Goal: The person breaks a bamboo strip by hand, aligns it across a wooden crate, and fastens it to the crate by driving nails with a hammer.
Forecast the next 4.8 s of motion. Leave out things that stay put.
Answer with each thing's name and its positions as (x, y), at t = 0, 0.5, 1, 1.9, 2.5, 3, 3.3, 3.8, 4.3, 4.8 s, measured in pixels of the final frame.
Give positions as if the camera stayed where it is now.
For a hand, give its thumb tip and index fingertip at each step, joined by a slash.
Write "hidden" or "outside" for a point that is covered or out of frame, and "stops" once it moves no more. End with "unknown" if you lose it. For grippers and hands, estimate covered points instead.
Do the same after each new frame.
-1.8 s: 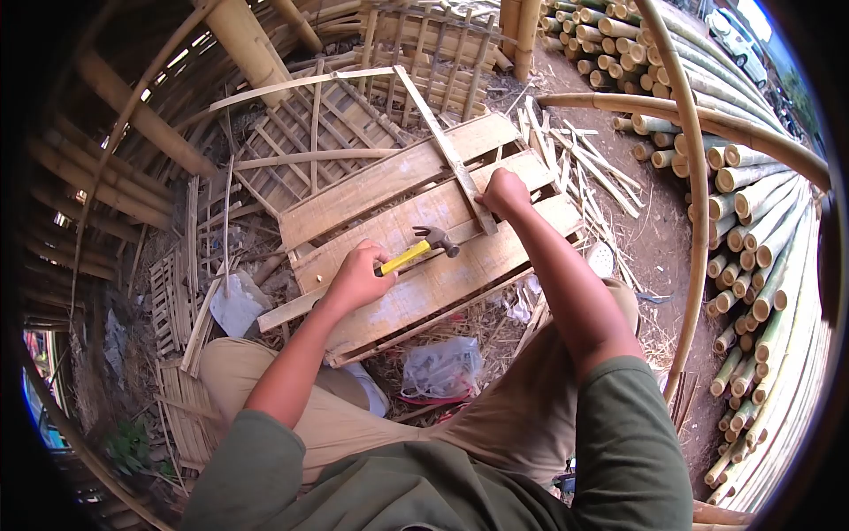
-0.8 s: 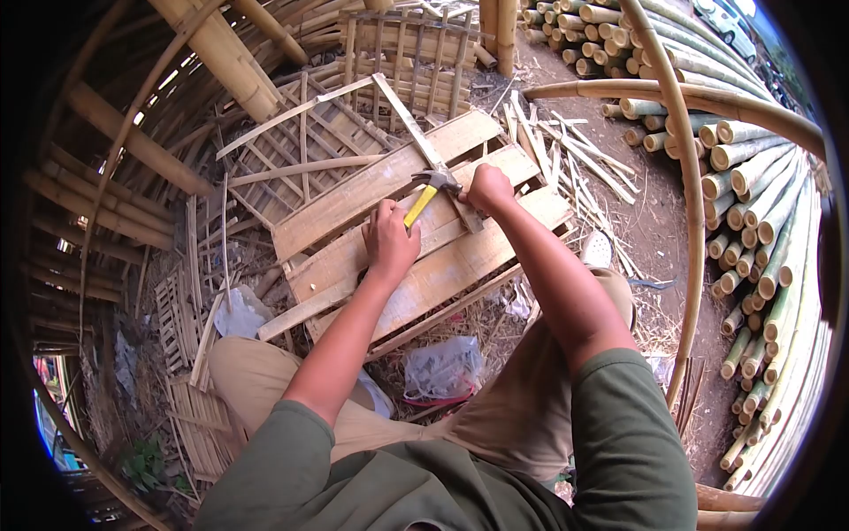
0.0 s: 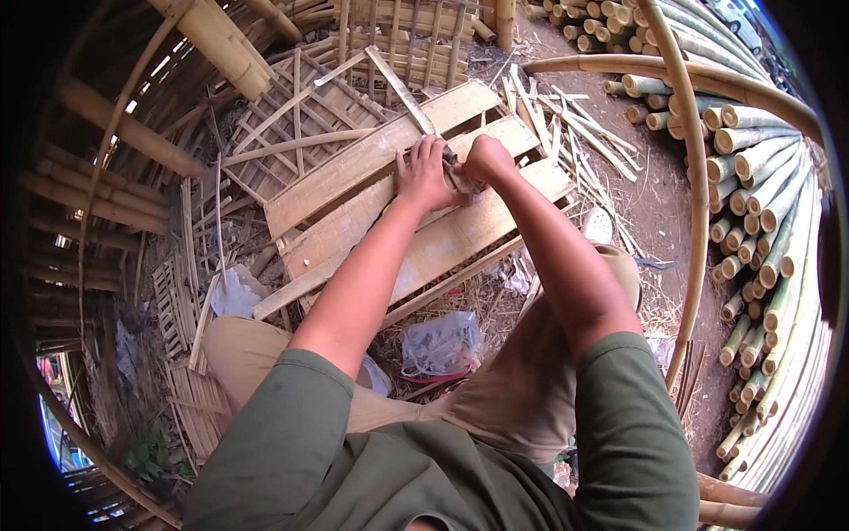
claw hammer with yellow and black handle: (390, 207) (390, 207) (390, 207) (390, 207) (390, 207) (390, 207) (390, 207) (390, 207) (429, 163) (423, 159)
clear plastic bag of nails: (442, 345) (442, 345) (447, 336) (469, 337) (444, 346) stops
left hand: (471, 201)/(442, 141) (476, 202)/(440, 140) (476, 203)/(441, 140) (477, 203)/(441, 139) (475, 203)/(439, 141) (475, 203)/(439, 143) (456, 180)/(430, 131) (458, 169)/(430, 131) (451, 178)/(439, 135) (429, 158)/(425, 159)
right hand: (455, 173)/(477, 158) (460, 343)/(471, 339) (469, 318)/(469, 318) (470, 315)/(470, 315) (488, 344)/(496, 345) (477, 181)/(480, 185) (447, 162)/(450, 157) (453, 161)/(460, 157) (456, 177)/(467, 177) (454, 177)/(465, 176)

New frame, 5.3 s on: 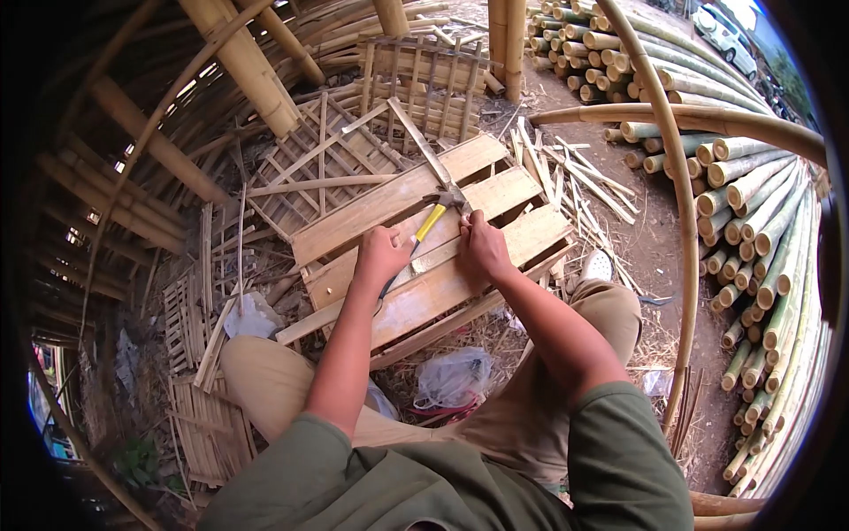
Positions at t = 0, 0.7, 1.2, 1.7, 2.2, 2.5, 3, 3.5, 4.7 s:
claw hammer with yellow and black handle: (428, 223) (453, 201) (471, 206) (471, 208) (473, 202) (478, 202) (509, 175) (499, 207) (497, 206)
flat pale bamboo strip: (329, 315) (329, 315) (329, 315) (329, 315) (329, 315) (329, 315) (329, 315) (329, 315) (386, 286)
left hand: (409, 240)/(397, 242) (442, 231)/(433, 233) (457, 231)/(449, 235) (454, 208)/(459, 194) (460, 211)/(460, 207) (462, 217)/(462, 206) (461, 218)/(464, 201) (459, 218)/(464, 202) (451, 239)/(464, 228)
right hand: (465, 227)/(474, 222) (464, 225)/(473, 226) (465, 232)/(475, 223) (450, 219)/(475, 222) (457, 207)/(477, 220) (463, 206)/(482, 223) (487, 178)/(497, 186) (487, 229)/(503, 231) (478, 228)/(498, 235)

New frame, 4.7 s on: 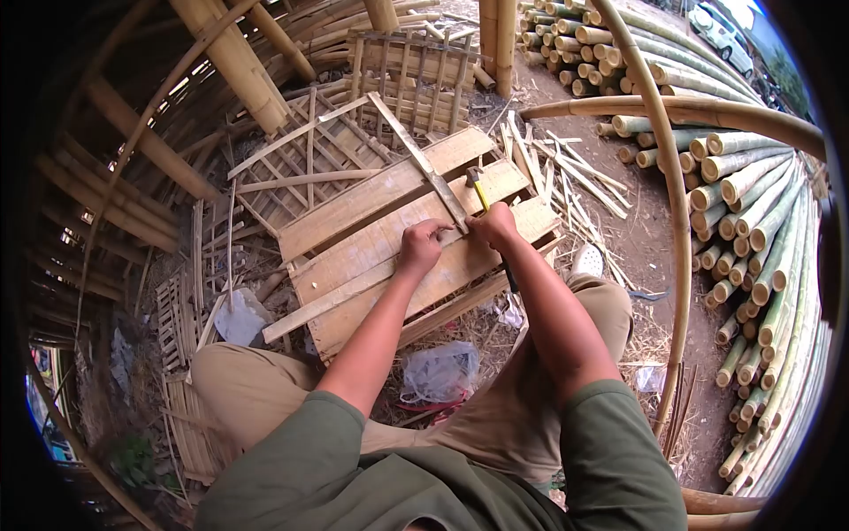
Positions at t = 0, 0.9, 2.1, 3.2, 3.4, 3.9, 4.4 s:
left hand: (436, 232)/(448, 222) (463, 217)/(463, 212) (360, 279)/(362, 279) (461, 216)/(460, 212) (461, 218)/(462, 215) (464, 221)/(468, 219) (465, 224)/(467, 220)

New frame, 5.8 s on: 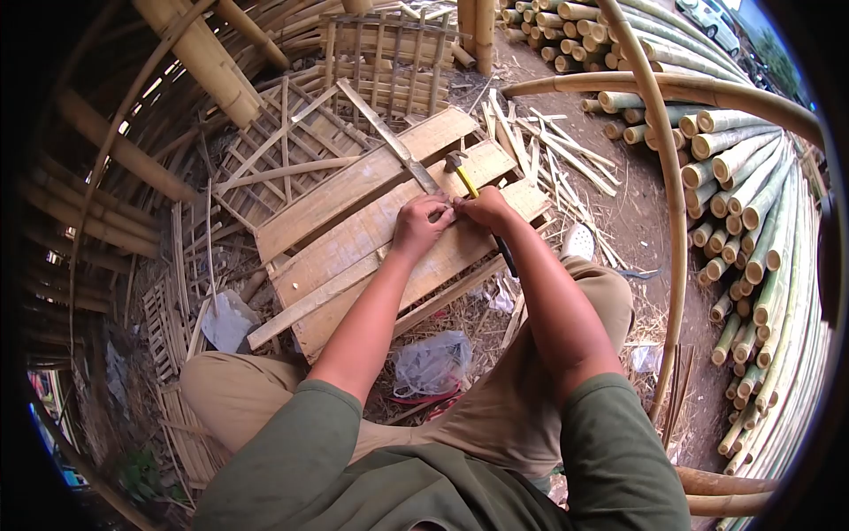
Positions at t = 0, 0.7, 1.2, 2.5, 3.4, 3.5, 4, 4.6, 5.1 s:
claw hammer with yellow and black handle: (468, 185) (473, 177) (483, 208) (480, 204) (472, 194) stops
right hand: (454, 203)/(470, 213) (469, 189)/(479, 204) (490, 223)/(501, 235) (484, 219)/(497, 232) (456, 218)/(465, 219) stops

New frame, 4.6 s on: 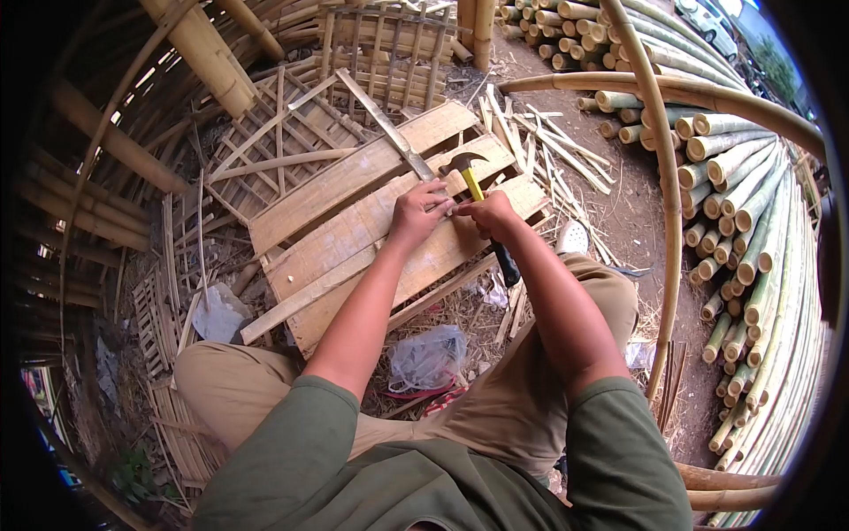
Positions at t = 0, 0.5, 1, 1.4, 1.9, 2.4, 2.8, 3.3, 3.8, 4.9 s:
claw hammer with yellow and black handle: (474, 186) (474, 186) (478, 200) (476, 200) (471, 204) (482, 189) (475, 192) (470, 186) (474, 184) (489, 184)
bamboo strip with a thin strip joined at one end: (401, 142) (400, 142) (395, 138) (397, 139) (397, 139) (397, 138) (397, 141) (396, 140) (398, 137) (388, 127)
flat pale bamboo strip: (350, 268) (349, 268) (344, 268) (348, 268) (349, 267) (347, 268) (349, 267) (349, 268) (347, 271) (282, 297)
left hand: (451, 204)/(447, 199) (452, 205)/(452, 200) (454, 208)/(451, 203) (453, 208)/(453, 201) (453, 209)/(451, 204) (454, 208)/(450, 206) (455, 208)/(449, 206) (429, 208)/(445, 195) (426, 193)/(439, 180) (437, 158)/(424, 130)
right hand: (455, 210)/(466, 212) (455, 209)/(464, 211) (481, 211)/(493, 228) (482, 213)/(494, 225) (478, 216)/(490, 225) (480, 207)/(491, 219) (461, 205)/(467, 215) (455, 206)/(462, 211) (455, 208)/(465, 212) (488, 199)/(496, 214)

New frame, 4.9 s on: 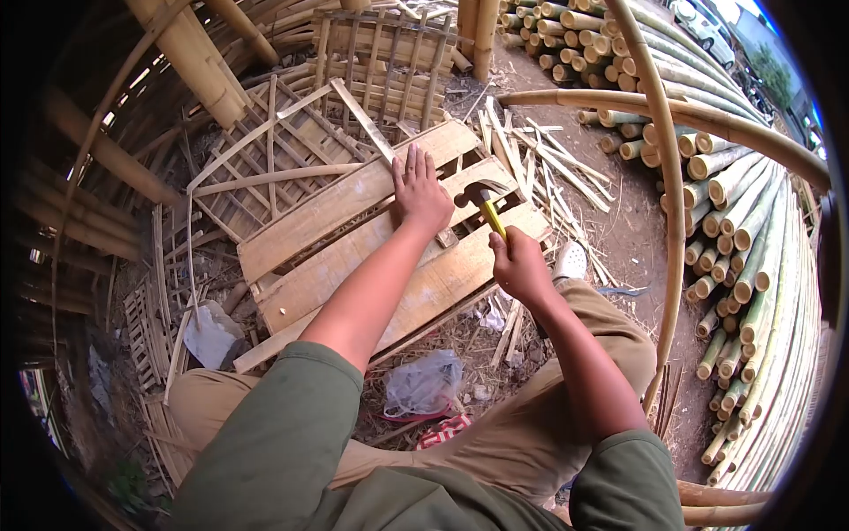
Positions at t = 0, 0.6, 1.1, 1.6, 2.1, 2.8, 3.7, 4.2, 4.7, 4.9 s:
claw hammer with yellow and black handle: (492, 218) (483, 231) (473, 243) (480, 219) (472, 214) (458, 212) (465, 206) stops
bamboo strip with a thin strip joined at one end: (385, 149) (387, 153) (387, 153) (386, 152) (380, 154) (386, 173) (391, 176) stops
flat pale bamboo strip: (281, 341) (281, 341) (281, 341) (281, 341) (281, 341) (341, 309) (347, 307) (341, 313) (350, 305) (352, 302)
left hand: (437, 183)/(423, 152) (437, 184)/(426, 153) (436, 182)/(424, 152) (434, 183)/(422, 152) (419, 181)/(404, 150) (304, 342)/(290, 325) (298, 347)/(298, 323) (297, 353)/(305, 321) (308, 333)/(318, 303) (312, 335)/(318, 303)
right hand: (492, 234)/(499, 249) (485, 251)/(500, 261) (480, 259)/(494, 267) (451, 232)/(465, 241) (450, 235)/(458, 243) (450, 233)/(458, 238) (456, 226)/(468, 229) stops

